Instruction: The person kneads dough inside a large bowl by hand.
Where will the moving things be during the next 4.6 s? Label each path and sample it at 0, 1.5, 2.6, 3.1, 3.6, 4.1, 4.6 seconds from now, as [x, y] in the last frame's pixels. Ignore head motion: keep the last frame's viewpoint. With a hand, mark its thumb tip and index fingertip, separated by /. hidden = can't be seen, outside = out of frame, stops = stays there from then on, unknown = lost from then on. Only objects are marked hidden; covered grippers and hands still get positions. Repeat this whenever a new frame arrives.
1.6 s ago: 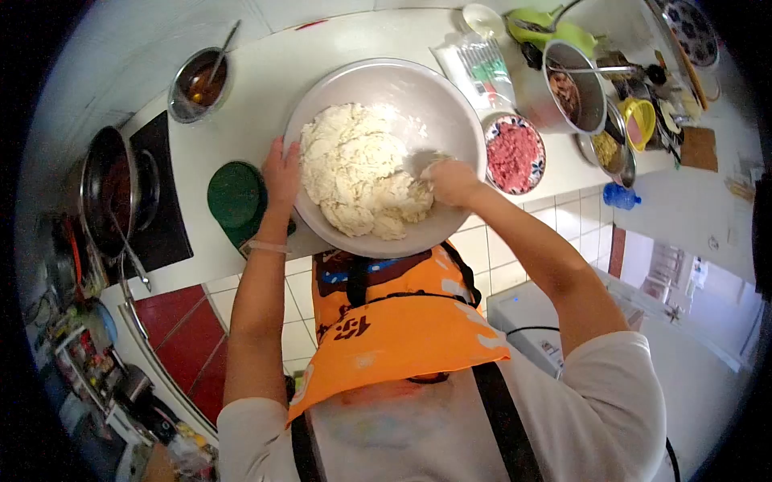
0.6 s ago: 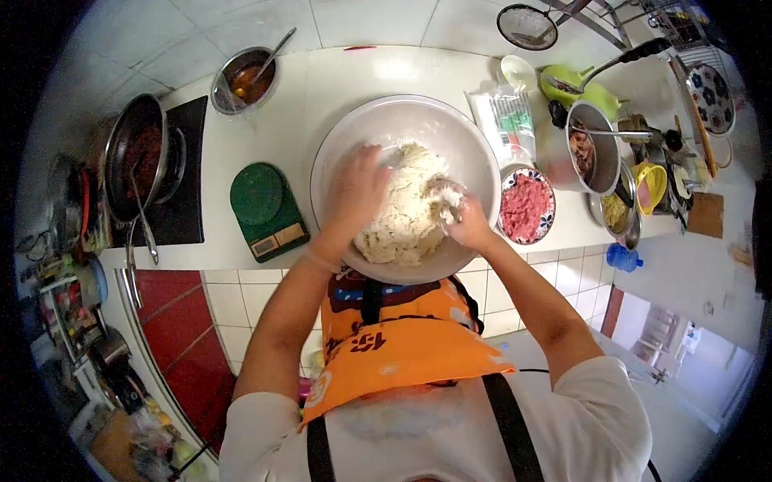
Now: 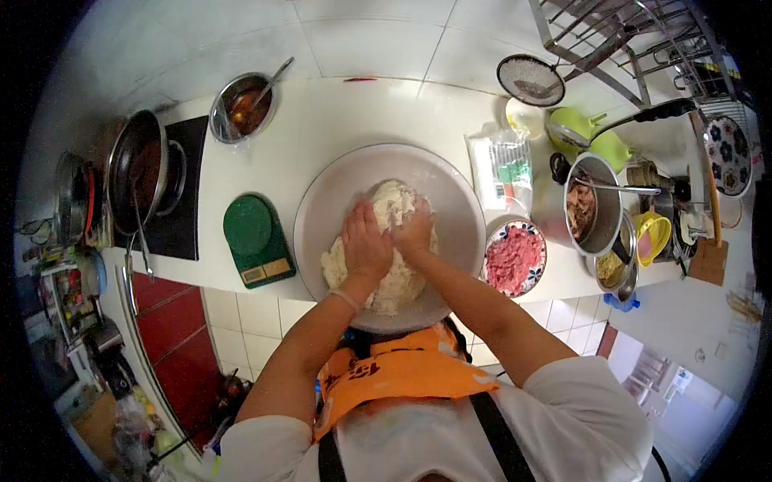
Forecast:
lump of pale dough: [381, 247] [387, 248] [383, 276] [389, 251] [386, 256] [395, 250] [389, 254]
left hand: [386, 231]/[367, 203] [397, 251]/[399, 221] [401, 274]/[394, 260] [398, 237]/[397, 215] [347, 255]/[330, 234] [398, 196]/[396, 188] [376, 171]/[394, 192]
right hand: [390, 211]/[417, 192] [397, 245]/[410, 224] [390, 283]/[395, 259] [398, 239]/[410, 215] [394, 223]/[412, 203] [424, 248]/[421, 241] [412, 213]/[409, 206]

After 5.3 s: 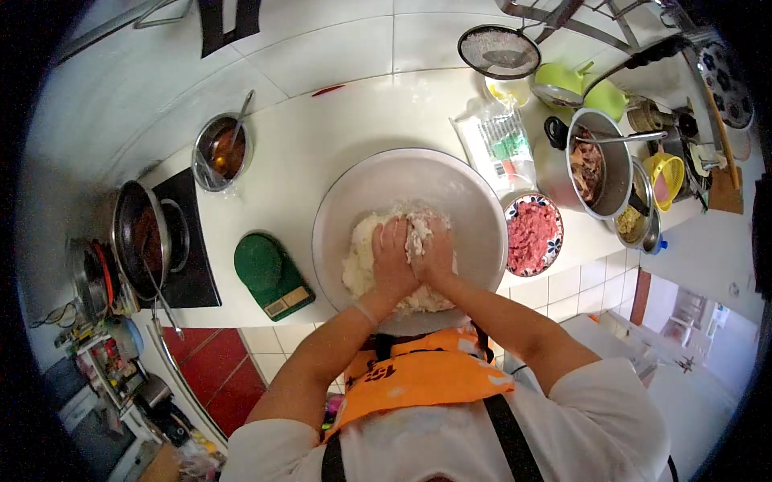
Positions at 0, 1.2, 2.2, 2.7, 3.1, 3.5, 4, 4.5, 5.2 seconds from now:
lump of pale dough: [398, 257] [404, 262] [402, 282] [403, 257] [401, 262] [405, 250] [404, 245] [409, 258] [410, 252]
left hand: [425, 252]/[413, 224] [419, 274]/[410, 247] [418, 294]/[409, 278] [419, 237]/[416, 218] [372, 286]/[357, 270] [384, 223]/[366, 216] [371, 175]/[390, 188] [417, 283]/[409, 264] [416, 202]/[407, 183]
right hand: [412, 242]/[418, 218] [419, 271]/[426, 248] [406, 291]/[406, 269] [423, 235]/[428, 218] [425, 240]/[435, 215] [431, 252]/[439, 248] [415, 190]/[411, 184] [416, 270]/[420, 248] [422, 200]/[422, 195]

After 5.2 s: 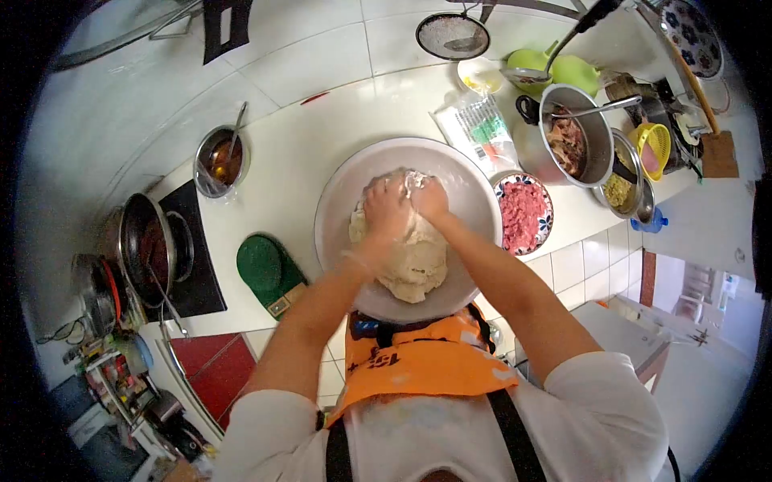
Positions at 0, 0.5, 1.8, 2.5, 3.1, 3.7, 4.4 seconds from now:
lump of pale dough: [402, 237] [400, 250] [403, 252] [405, 225] [404, 256] [403, 227] [405, 232]
left hand: [402, 189]/[392, 173] [417, 257]/[405, 244] [419, 256]/[412, 240] [417, 179]/[400, 174] [422, 255]/[413, 237] [415, 182]/[413, 171] [370, 207]/[359, 208]
right hand: [408, 187]/[408, 183] [408, 270]/[406, 245] [409, 266]/[409, 238] [416, 180]/[423, 182] [413, 263]/[420, 237] [417, 189]/[427, 186] [431, 216]/[439, 209]

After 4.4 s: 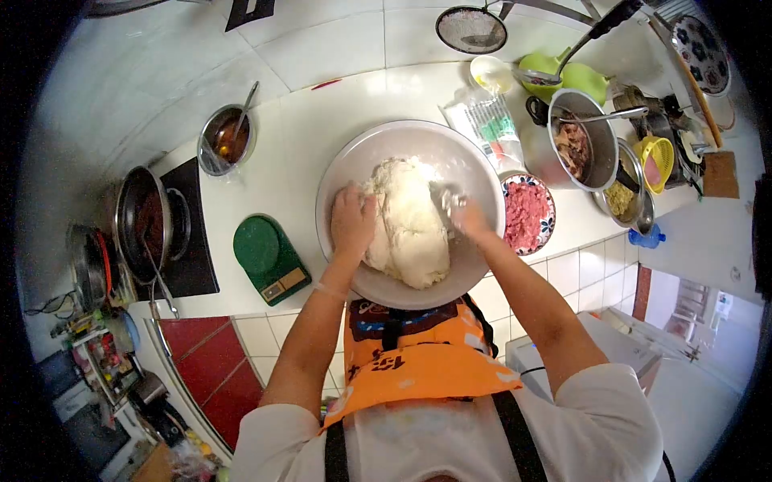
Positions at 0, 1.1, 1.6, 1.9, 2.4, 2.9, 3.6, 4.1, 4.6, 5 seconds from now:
lump of pale dough: [408, 223] [405, 232] [411, 221] [405, 243] [409, 230] [415, 221] [410, 233] [414, 219] [406, 219] [406, 219]
left hand: [375, 193]/[364, 194] [421, 228]/[400, 202] [414, 183]/[399, 166] [420, 203]/[412, 212] [426, 224]/[415, 203] [420, 166]/[410, 171] [428, 227]/[421, 210] [408, 176]/[405, 153] [403, 207]/[384, 173] [426, 186]/[413, 156]
right hand: [434, 208]/[443, 203] [411, 228]/[420, 202] [413, 168]/[420, 170] [418, 244]/[416, 230] [419, 229]/[428, 204] [427, 183]/[434, 180] [415, 239]/[418, 209] [418, 197]/[426, 192] [402, 192]/[406, 180] [423, 198]/[399, 188]

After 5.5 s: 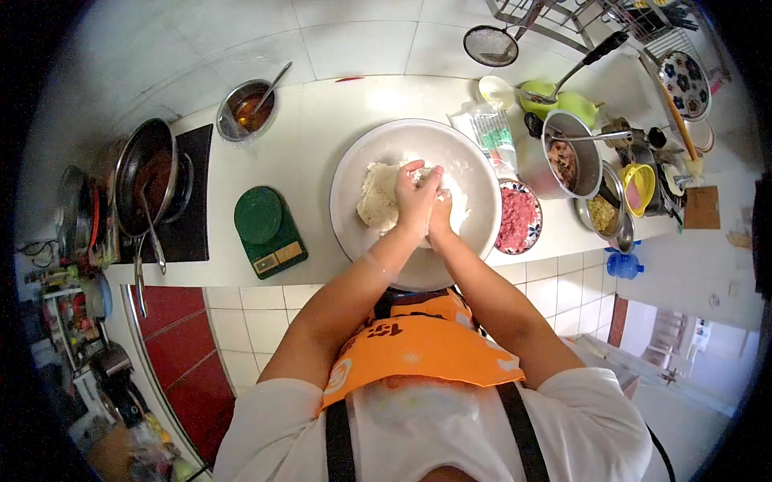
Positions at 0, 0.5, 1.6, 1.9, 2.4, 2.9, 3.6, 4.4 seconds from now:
left hand: [437, 165]/[424, 161] [415, 145]/[427, 151] [454, 236]/[440, 202] [462, 236]/[446, 188] [467, 262]/[454, 210] [435, 180]/[407, 162] [430, 157]/[439, 156] [449, 185]/[454, 196]
right hand: [416, 183]/[418, 182] [419, 188]/[407, 186] [471, 157]/[420, 166] [469, 162]/[424, 164] [483, 160]/[442, 162] [451, 173]/[415, 171] [420, 195]/[418, 187] [425, 221]/[410, 203]

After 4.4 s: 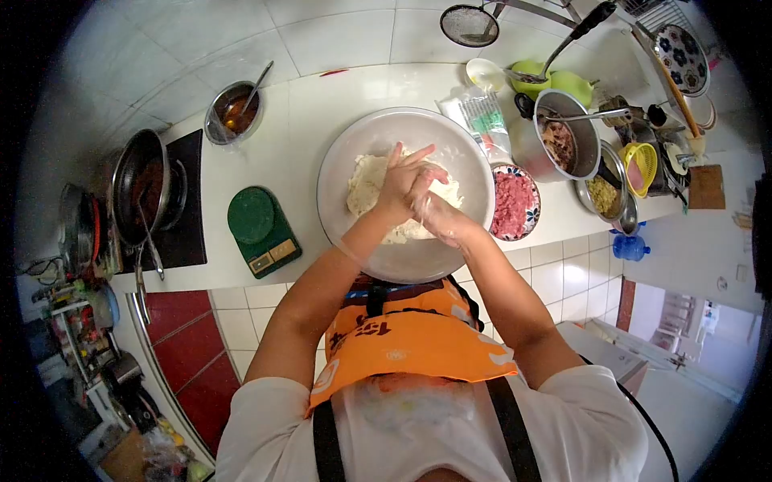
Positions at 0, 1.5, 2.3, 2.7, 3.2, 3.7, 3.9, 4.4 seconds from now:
left hand: [432, 173]/[440, 184] [456, 229]/[435, 182] [424, 169]/[425, 173] [414, 153]/[417, 155] [427, 157]/[433, 155] [427, 155]/[437, 164] [439, 185]/[433, 168] [416, 178]/[414, 179]
right hand: [406, 212]/[395, 194] [481, 151]/[438, 146] [404, 190]/[403, 174] [407, 203]/[402, 189] [412, 204]/[406, 197] [437, 175]/[413, 161] [467, 163]/[428, 156] [455, 169]/[426, 156]

